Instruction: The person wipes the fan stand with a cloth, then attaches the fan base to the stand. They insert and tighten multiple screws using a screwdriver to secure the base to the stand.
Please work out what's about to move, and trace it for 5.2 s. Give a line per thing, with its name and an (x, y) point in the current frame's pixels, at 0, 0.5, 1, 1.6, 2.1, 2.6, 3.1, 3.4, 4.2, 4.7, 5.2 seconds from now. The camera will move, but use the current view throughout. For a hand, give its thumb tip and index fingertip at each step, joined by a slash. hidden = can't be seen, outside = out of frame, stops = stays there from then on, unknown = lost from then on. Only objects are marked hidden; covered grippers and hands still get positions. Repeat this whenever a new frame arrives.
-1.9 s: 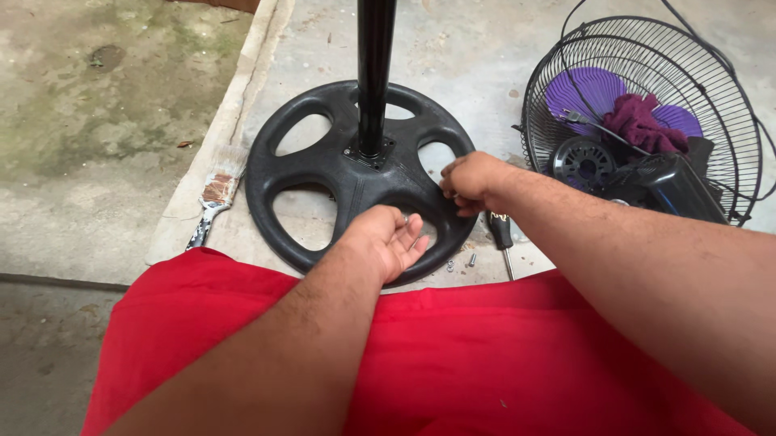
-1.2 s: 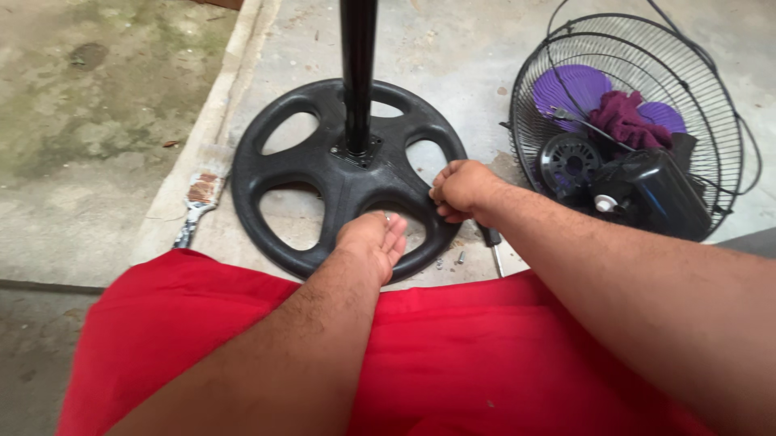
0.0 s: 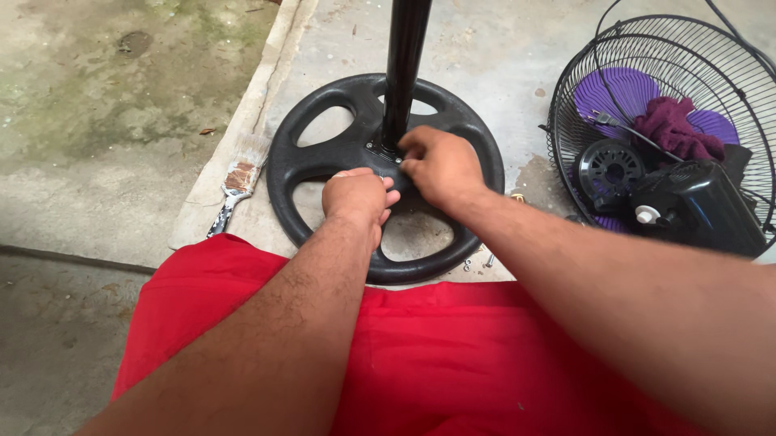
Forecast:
black fan stand with round base: (387, 157) (387, 157) (387, 157) (406, 150) (430, 153) (445, 146) (473, 135) (493, 131) (482, 144) (486, 170) (459, 171)
small silver screw: (398, 160) (430, 152) (430, 152) (430, 152) (430, 152) (430, 152) (430, 152) (429, 156) (426, 167) (416, 199) (403, 203)
left hand: (372, 182)/(375, 169) (415, 191)/(418, 189) (401, 171)/(397, 151) (423, 123)/(400, 87) (429, 118)/(408, 105) (408, 145)/(390, 148) (452, 215)/(424, 233) (480, 181)/(401, 140) (443, 201)/(382, 169) (426, 233)/(373, 200) (416, 232)/(399, 225)
right hand: (410, 162)/(408, 145) (426, 196)/(419, 197) (423, 210)/(412, 211) (431, 182)/(415, 176) (463, 168)/(453, 168) (478, 140)/(475, 145) (513, 106)/(507, 112) (509, 112)/(497, 109) (608, 134)/(601, 135) (563, 164)/(559, 158) (460, 189)/(441, 180)

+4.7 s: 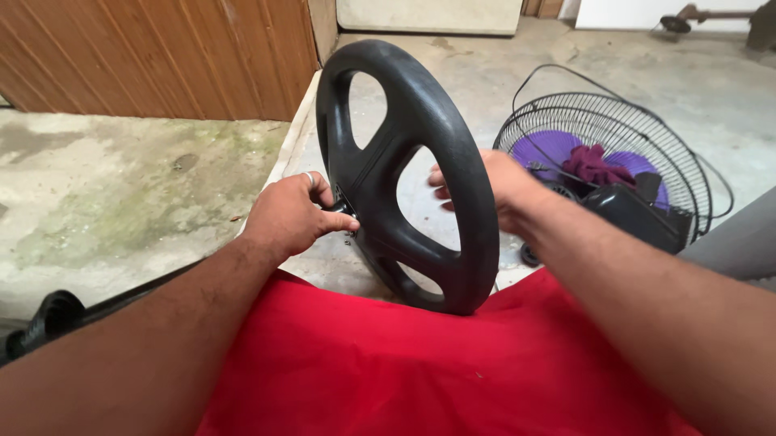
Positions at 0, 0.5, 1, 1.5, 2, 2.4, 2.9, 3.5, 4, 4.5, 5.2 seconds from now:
left hand: (353, 231)/(317, 214) (346, 230)/(336, 229) (345, 223)/(337, 220) (344, 231)/(338, 227) stops
right hand: (438, 179)/(436, 176) (380, 206)/(368, 203) (383, 214)/(370, 211) (366, 218)/(362, 219) (368, 213)/(363, 216) (376, 225)/(362, 221) (371, 221)/(367, 221) (375, 227)/(363, 226) (384, 226)/(373, 227) (391, 222)/(379, 224) (382, 217)/(373, 225)

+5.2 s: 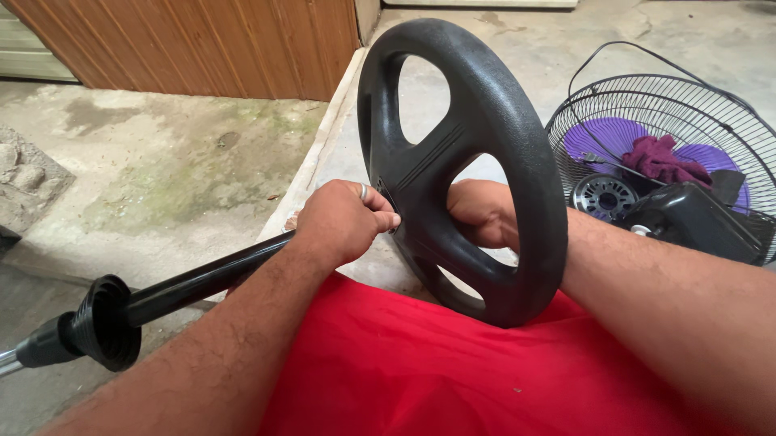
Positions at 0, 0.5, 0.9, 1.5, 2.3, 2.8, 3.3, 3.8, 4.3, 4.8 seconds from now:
black fan stand with round base: (432, 182) (433, 182) (432, 181) (432, 181) (434, 183) (435, 182) (422, 170) (414, 161) (431, 188) (409, 174)
left hand: (394, 223)/(385, 225) (396, 222)/(388, 223) (397, 222)/(388, 222) (396, 222)/(388, 223) (399, 220)/(391, 222) (401, 218)/(392, 221) (398, 186)/(388, 182) (355, 163)/(395, 198) (383, 137)/(368, 146) (393, 90)/(385, 91)
right hand: (427, 211)/(418, 218) (434, 204)/(424, 213) (438, 204)/(428, 214) (439, 203)/(429, 213) (441, 201)/(432, 210) (452, 191)/(444, 200) (478, 118)/(487, 105) (499, 133)/(509, 143) (529, 179)/(537, 187) (489, 202)/(485, 209)

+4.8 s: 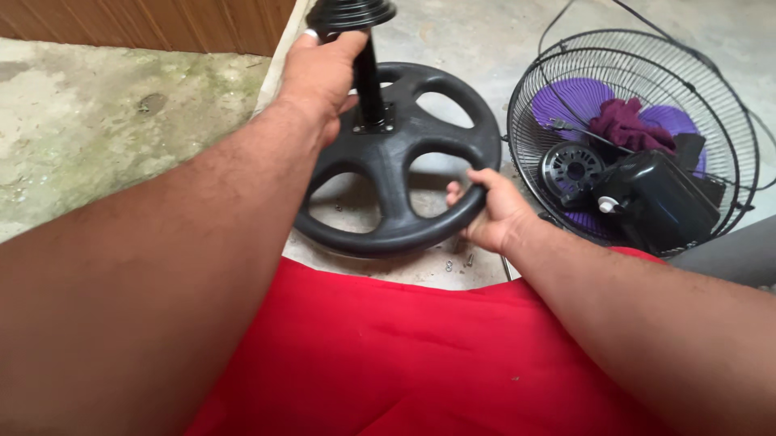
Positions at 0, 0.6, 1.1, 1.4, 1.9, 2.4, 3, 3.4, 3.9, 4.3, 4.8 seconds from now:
black fan stand with round base: (380, 139) (354, 171) (367, 171) stops
screwdriver with brown and black handle: (503, 260) (486, 228) (465, 148) (354, 88) (327, 107) (314, 110) (311, 116) (373, 113) (360, 114) (362, 115) (354, 119)
small silver screw: (389, 127) (389, 127) (389, 127) (389, 127) (389, 127) (389, 127) (389, 127) (378, 141) (367, 155) stops
left hand: (365, 30)/(351, 31) (357, 88)/(350, 89) (359, 99)/(363, 96) (357, 99)/(361, 92) (353, 100)/(363, 89) (345, 76)/(349, 88) (321, 135)/(333, 143) (349, 151)/(372, 177) (346, 150)/(381, 159) stops
right hand: (469, 173)/(463, 181) (477, 196)/(485, 171) (472, 138)/(478, 116) (413, 77)/(420, 27) (403, 96)/(408, 53) (405, 101)/(406, 61) (393, 105)/(406, 74) (402, 92)/(426, 71) (403, 86)/(417, 66) (401, 86)/(409, 64) (403, 87)/(406, 68)

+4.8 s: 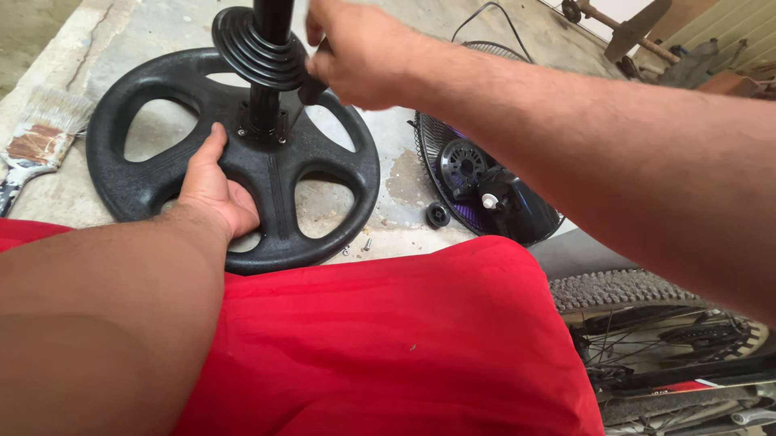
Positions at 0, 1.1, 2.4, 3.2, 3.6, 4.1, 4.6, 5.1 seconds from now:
right hand: (311, 60)/(315, 37) (306, 79)/(331, 44) (324, 73)/(325, 45) (321, 71)/(322, 45) (321, 67)/(325, 52) (302, 67)/(317, 34) (316, 70)/(302, 28) (322, 68)/(310, 43)

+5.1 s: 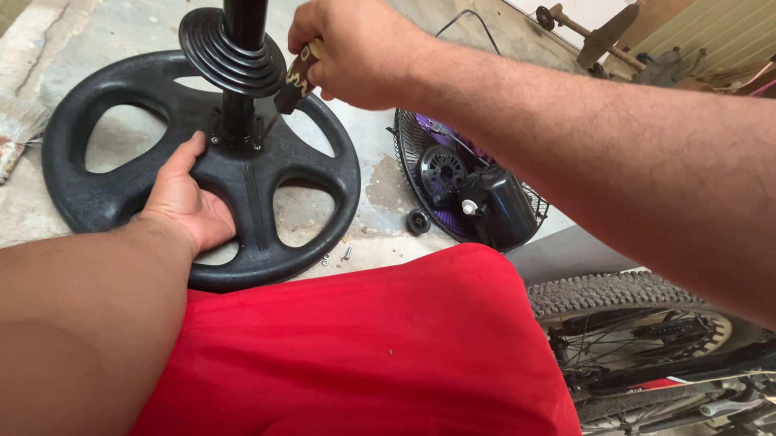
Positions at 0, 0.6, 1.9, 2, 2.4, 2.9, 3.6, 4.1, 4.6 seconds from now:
right hand: (310, 75)/(299, 49) (294, 65)/(299, 55) (293, 66)/(313, 50) (293, 72)/(287, 40) (285, 79)/(283, 49) (305, 87)/(291, 51) (310, 92)/(304, 57) (282, 71)/(309, 51) (286, 79)/(327, 70)

